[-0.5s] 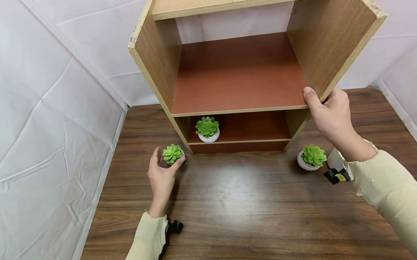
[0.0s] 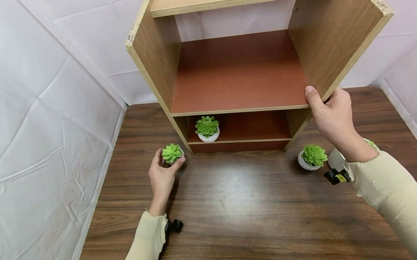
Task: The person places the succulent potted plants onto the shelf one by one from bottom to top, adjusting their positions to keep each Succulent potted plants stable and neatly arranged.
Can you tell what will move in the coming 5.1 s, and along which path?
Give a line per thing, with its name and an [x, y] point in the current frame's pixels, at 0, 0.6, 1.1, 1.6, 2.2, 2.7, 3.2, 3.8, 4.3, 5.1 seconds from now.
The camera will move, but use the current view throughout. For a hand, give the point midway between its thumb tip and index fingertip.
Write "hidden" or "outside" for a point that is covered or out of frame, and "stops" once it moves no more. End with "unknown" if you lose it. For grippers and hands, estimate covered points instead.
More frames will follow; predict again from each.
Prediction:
small succulent in round white pot: [173, 155] [173, 155] [173, 155] [173, 155] [171, 155] [171, 155] [172, 155] [175, 155] [179, 157] [191, 161]
left hand: [176, 152] [177, 153] [177, 154] [178, 154] [176, 154] [176, 155] [177, 155] [180, 155] [184, 157] [195, 161]

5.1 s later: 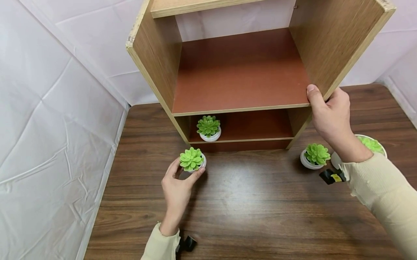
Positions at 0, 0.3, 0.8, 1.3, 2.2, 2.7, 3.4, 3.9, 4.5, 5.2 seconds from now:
small succulent in round white pot: [193, 160] [196, 161] [202, 162] [208, 160] [218, 161] [221, 162] [226, 160] [230, 159] [234, 158] [236, 153]
left hand: [197, 161] [200, 161] [207, 161] [213, 161] [222, 162] [224, 163] [230, 162] [233, 161] [238, 159] [239, 155]

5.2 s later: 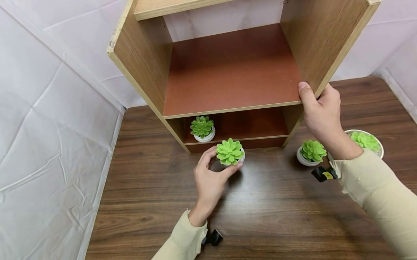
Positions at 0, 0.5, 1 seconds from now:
small succulent in round white pot: [230, 153] [230, 148] [233, 143]
left hand: [233, 155] [234, 150] [236, 145]

